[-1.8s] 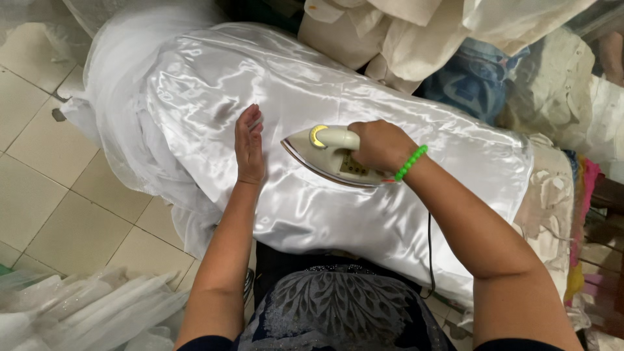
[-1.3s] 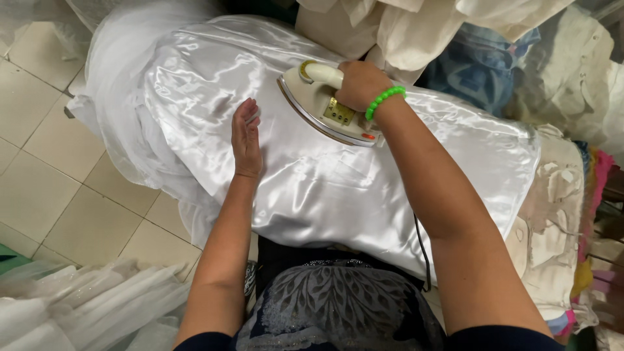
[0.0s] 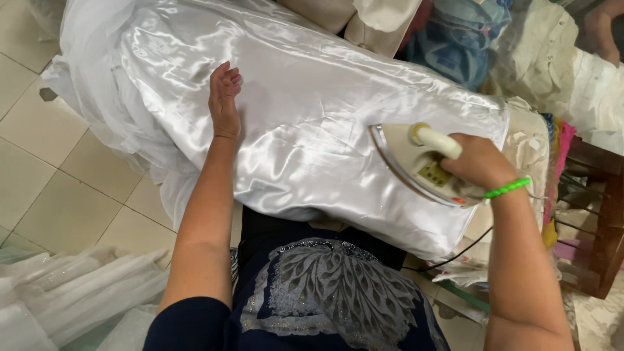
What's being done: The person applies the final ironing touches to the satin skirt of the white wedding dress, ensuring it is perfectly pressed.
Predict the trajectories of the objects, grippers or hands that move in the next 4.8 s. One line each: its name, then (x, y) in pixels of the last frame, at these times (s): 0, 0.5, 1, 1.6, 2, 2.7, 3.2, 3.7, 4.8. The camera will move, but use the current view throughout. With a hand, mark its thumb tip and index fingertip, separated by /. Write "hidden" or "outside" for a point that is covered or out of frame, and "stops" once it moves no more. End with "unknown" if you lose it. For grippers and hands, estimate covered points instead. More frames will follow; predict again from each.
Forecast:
cream electric iron: (425, 164) (337, 105) (344, 175) (328, 117) (317, 158) (310, 117) (314, 144) (395, 98) (414, 119)
left hand: (226, 82)/(229, 67) (216, 80)/(222, 64) (216, 82)/(223, 65) (207, 81)/(218, 64) (203, 82)/(215, 65) (191, 83)/(208, 64) (189, 84)/(208, 66) (196, 81)/(210, 65) (242, 87)/(244, 74)
right hand: (447, 170)/(444, 160) (347, 101)/(353, 87) (367, 189)/(363, 172) (348, 114)/(348, 100) (338, 169)/(333, 155) (327, 117)/(324, 102) (333, 150)/(327, 135) (411, 99)/(421, 86) (428, 122)/(438, 105)

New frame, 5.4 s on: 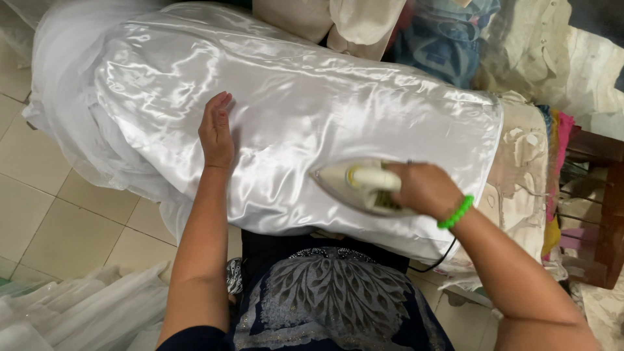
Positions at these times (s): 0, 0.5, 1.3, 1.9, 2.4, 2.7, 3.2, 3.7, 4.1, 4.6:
cream electric iron: (365, 186) (358, 127) (487, 137) (433, 236) (453, 132) (396, 168) (348, 164) (322, 133) (262, 170) (254, 101)
white satin wedding dress: (268, 127) (268, 127) (268, 127) (268, 127) (268, 127) (268, 127) (268, 127) (268, 127) (268, 127) (263, 144)
left hand: (221, 115)/(226, 99) (218, 113)/(226, 99) (219, 113)/(224, 98) (219, 114)/(223, 101) (215, 111)/(221, 97) (211, 113)/(219, 97) (204, 111)/(216, 95) (192, 112)/(199, 95) (143, 135)/(131, 127) (158, 165)/(160, 174)
right hand: (391, 201)/(385, 182) (373, 131)/(374, 116) (511, 145)/(517, 134) (460, 263)/(463, 256) (469, 134)/(481, 117) (408, 180)/(413, 161) (366, 165)/(367, 153) (338, 141)/(335, 125) (283, 179)/(275, 164) (266, 98)/(263, 85)

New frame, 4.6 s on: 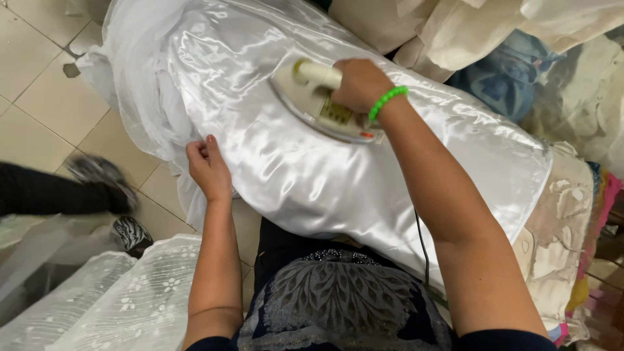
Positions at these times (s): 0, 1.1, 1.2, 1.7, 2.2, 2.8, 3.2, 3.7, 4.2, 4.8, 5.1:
cream electric iron: (322, 100) (235, 104) (236, 112) (313, 94) (349, 223) (486, 169) (450, 264) (580, 189) (498, 278) outside outside
white satin wedding dress: (307, 141) (302, 147) (299, 152) (305, 138) (317, 131) (313, 137) (311, 131) (314, 124) (309, 127) (315, 125) (320, 127)
left hand: (211, 143)/(208, 152) (207, 157)/(214, 173) (207, 157)/(213, 174) (206, 158)/(215, 172) (226, 167)/(232, 166) (239, 177)/(238, 174) (239, 179)/(240, 173) (244, 181)/(241, 171) (239, 178)/(240, 177) (242, 178)/(241, 181) (251, 176)/(244, 172)
right hand: (336, 101)/(334, 87) (254, 102)/(249, 92) (260, 106)/(255, 99) (335, 76)/(342, 61) (368, 223)/(362, 199) (487, 154)/(499, 139) (466, 281)/(459, 255) (564, 183)/(573, 178) (498, 292)/(486, 265) outside outside

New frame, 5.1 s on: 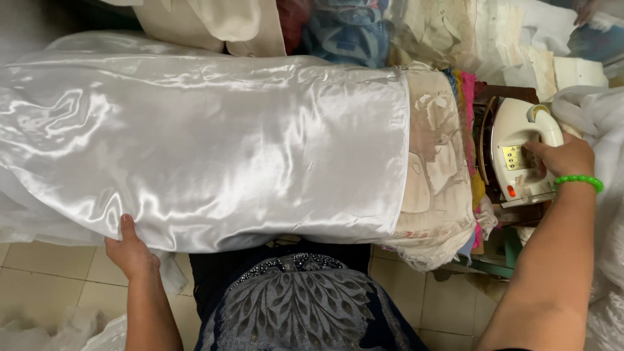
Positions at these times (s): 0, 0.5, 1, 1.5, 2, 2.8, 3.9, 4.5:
cream electric iron: (521, 151) (513, 143) (497, 175) stops
white satin wedding dress: (190, 146) (190, 141) (191, 150) (193, 154) (197, 156) (192, 169) (197, 156) (181, 153)
left hand: (125, 222)/(121, 222) (124, 221)/(119, 220) (123, 223)/(117, 220) (124, 220)/(115, 224) (123, 224)/(119, 221) (39, 280)/(56, 294) (29, 126)/(2, 125) outside
right hand: (525, 146)/(541, 156) (528, 103)/(549, 104) (438, 90)/(440, 75) (400, 69)/(414, 76) (404, 98)/(419, 101) (477, 181)/(480, 188) (373, 80)/(401, 87) (417, 78)/(414, 94)

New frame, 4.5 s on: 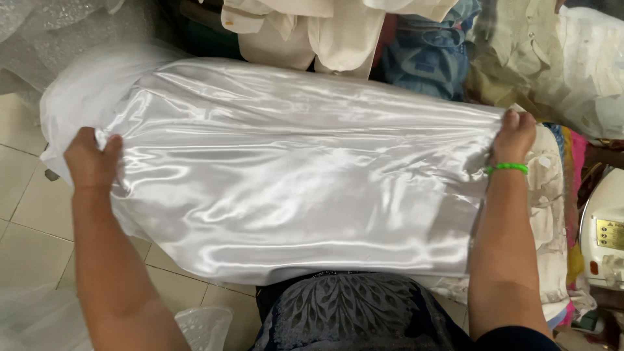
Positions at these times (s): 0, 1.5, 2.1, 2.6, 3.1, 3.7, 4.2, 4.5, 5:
white satin wedding dress: (273, 166) (275, 184) (269, 178) (265, 175) (269, 169) (301, 175) (267, 172) (264, 171) (280, 179)
left hand: (119, 137)/(103, 150) (203, 244)/(210, 238) (203, 245)/(205, 243) (214, 233)/(215, 238) (218, 199)/(213, 208) (276, 233)/(254, 210) (473, 296)/(446, 261) (463, 304)/(441, 288) (452, 339)/(447, 335)
right hand: (516, 107)/(510, 122) (494, 204)/(486, 194) (430, 107)/(424, 100) (453, 110)/(447, 93) (486, 106)/(505, 78) (595, 273)/(553, 214) (470, 243)/(486, 236) (456, 149)/(454, 132) (468, 72)/(467, 63)

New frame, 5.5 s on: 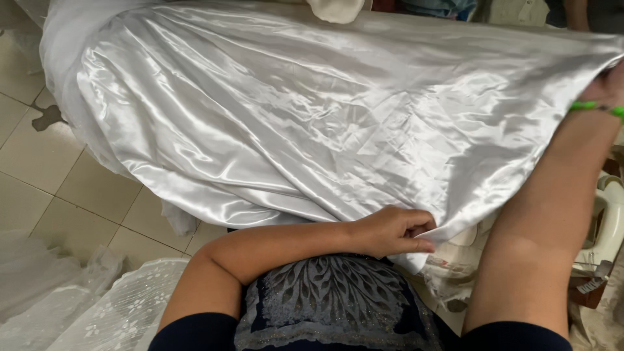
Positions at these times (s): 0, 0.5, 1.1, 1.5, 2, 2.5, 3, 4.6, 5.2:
white satin wedding dress: (278, 117) (278, 120) (267, 125) (265, 121) (267, 118) (265, 127) (266, 126) (275, 113) (271, 117)
left hand: (434, 256)/(427, 247) (349, 233)/(355, 221) (294, 193)/(295, 195) (294, 195)/(296, 195) (308, 180)/(307, 168) (299, 219)/(301, 215) (308, 218)/(305, 201) (325, 192)/(320, 191) (325, 195)/(321, 193)

